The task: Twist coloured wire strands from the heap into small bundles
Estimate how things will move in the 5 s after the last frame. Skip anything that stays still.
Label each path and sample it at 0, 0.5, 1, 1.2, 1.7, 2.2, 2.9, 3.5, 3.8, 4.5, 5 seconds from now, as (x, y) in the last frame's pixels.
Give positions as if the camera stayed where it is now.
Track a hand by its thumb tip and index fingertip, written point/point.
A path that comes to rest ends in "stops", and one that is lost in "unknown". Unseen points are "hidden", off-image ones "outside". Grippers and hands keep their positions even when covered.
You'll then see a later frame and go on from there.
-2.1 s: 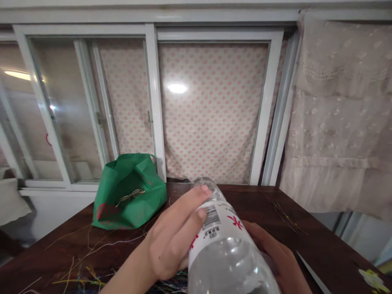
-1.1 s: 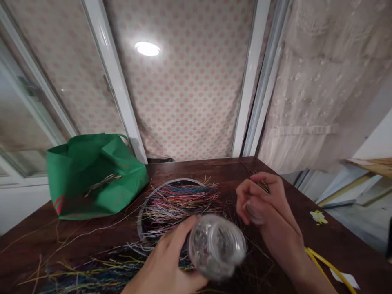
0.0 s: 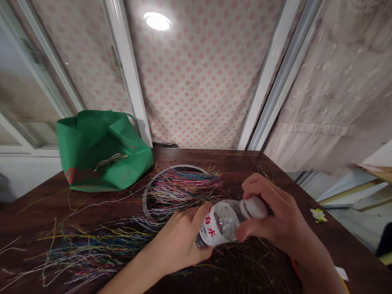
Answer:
clear plastic water bottle: (216, 225) (212, 218) (214, 220) (211, 215) (213, 230) (215, 279) (194, 219) (213, 212) (212, 214) (222, 213) (219, 213)
white bottle cap: (255, 207) (245, 196) (244, 201) (240, 192) (250, 206) (230, 181) (209, 154) (228, 152) (223, 155) (231, 148) (231, 151)
left hand: (206, 243)/(214, 209) (202, 239)/(209, 205) (202, 242)/(210, 210) (201, 237)/(207, 205) (205, 257)/(216, 221) outside/(232, 265) (206, 227)/(197, 193) (216, 226)/(199, 184) (217, 221)/(212, 198) (223, 239)/(215, 190) (229, 249)/(214, 195)
right hand: (230, 226)/(247, 204) (244, 206)/(236, 188) (245, 211)/(236, 187) (253, 197)/(243, 184) (241, 206)/(247, 209) (265, 242)/(269, 256) (222, 184)/(210, 171) (223, 194)/(206, 195) (220, 193)/(207, 195) (241, 183)/(207, 184) (226, 194)/(213, 194)

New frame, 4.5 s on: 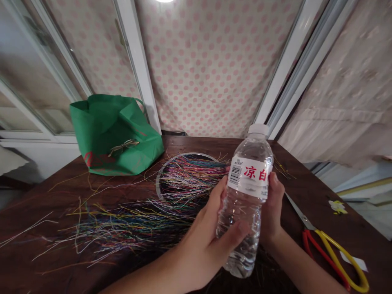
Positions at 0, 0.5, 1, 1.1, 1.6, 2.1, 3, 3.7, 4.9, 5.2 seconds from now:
clear plastic water bottle: (246, 200) (241, 199) (238, 198) (237, 197) (237, 193) (243, 187) (246, 195) (236, 202) (233, 209) (234, 211)
white bottle cap: (259, 130) (257, 133) (254, 138) (252, 137) (252, 136) (271, 149) (262, 133) (250, 141) (242, 140) (244, 144)
left hand: (251, 225)/(238, 176) (254, 236)/(234, 181) (243, 231)/(229, 190) (244, 231)/(228, 185) (245, 223)/(222, 174) (239, 214)/(225, 192) (245, 217)/(252, 206) (214, 188)/(247, 211) (230, 199)/(244, 198) (243, 213)/(244, 196)
right hand: (268, 170)/(227, 170) (250, 180)/(234, 181) (243, 188)/(229, 183) (242, 182)/(228, 180) (255, 169)/(235, 172) (252, 181)/(236, 173) (267, 164)/(239, 161) (243, 173)/(247, 151) (234, 199)/(251, 149) (232, 186)/(252, 155)

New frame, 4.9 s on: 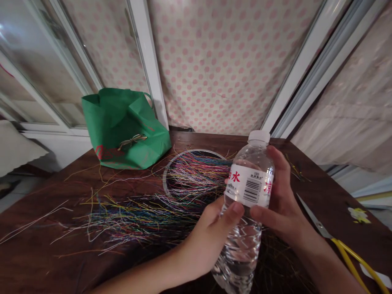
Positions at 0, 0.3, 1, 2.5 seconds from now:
left hand: (244, 202)/(258, 201) (258, 218)/(258, 199) (253, 210)/(260, 196) (252, 216)/(254, 209)
right hand: (248, 203)/(269, 148) (246, 188)/(269, 154) (246, 187)/(269, 152) (244, 191)/(270, 155)

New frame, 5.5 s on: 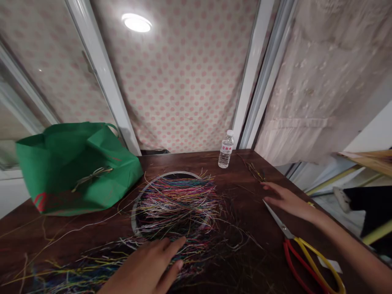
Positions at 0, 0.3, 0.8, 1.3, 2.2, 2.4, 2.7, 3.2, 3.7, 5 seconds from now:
small bundle of coloured wire strands: hidden hidden hidden hidden (172, 148) (170, 153) (185, 198) (191, 209) (190, 213) (190, 213)
left hand: (178, 259)/(186, 237) (175, 237)/(177, 224) (168, 243)/(178, 225) (160, 243)/(170, 221) (166, 229)/(177, 216) (164, 205)/(174, 202) (174, 215)/(189, 212) (188, 221)/(191, 228) (189, 221)/(189, 234) (189, 223)/(189, 236)
right hand: (265, 196)/(260, 184) (247, 200)/(239, 193) (181, 181)/(181, 177) (181, 177)/(181, 174) (170, 150)/(170, 155) (168, 154)/(165, 159) (179, 194)/(177, 197) (188, 205)/(191, 217) (187, 209)/(188, 219) (185, 210)/(188, 220)

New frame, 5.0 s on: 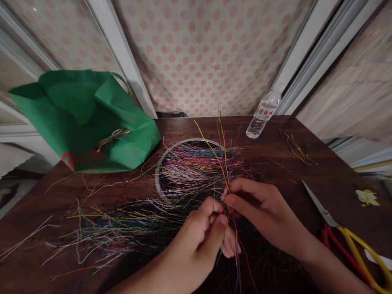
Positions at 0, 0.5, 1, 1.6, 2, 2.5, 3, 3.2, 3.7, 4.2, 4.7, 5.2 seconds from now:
left hand: (230, 214)/(230, 230) (231, 212)/(233, 225) (233, 215)/(231, 230) (234, 217)/(234, 233) (233, 216)/(235, 231) (235, 220)/(237, 236) (235, 218)/(236, 232) (237, 219)/(237, 232) (237, 220)/(235, 231) (239, 227)/(233, 233) (239, 228)/(233, 234) (236, 223)/(235, 229)
right hand: (224, 196)/(226, 208) (223, 197)/(227, 210) (223, 199)/(224, 211) stops

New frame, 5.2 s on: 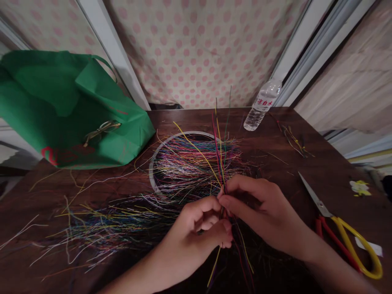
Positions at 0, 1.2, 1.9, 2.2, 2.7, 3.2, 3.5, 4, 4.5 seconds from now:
small bundle of coloured wire strands: (224, 200) (140, 165) (242, 222) (235, 217) (232, 208) (232, 208) (227, 203) stops
left hand: (233, 221)/(232, 227) (153, 162)/(149, 175) (250, 246)/(235, 247) (244, 225)/(245, 234) (241, 217)/(235, 225) (238, 212)/(228, 222) (229, 206)/(223, 216) (227, 210)/(231, 219) (226, 210)/(229, 221)
right hand: (219, 199)/(223, 211) (220, 143)/(218, 146) (249, 189)/(243, 201) (234, 216)/(241, 223) (238, 203)/(239, 210) (235, 205)/(230, 208) (243, 195)/(234, 181) (246, 188)/(245, 192) (236, 203)/(236, 205)

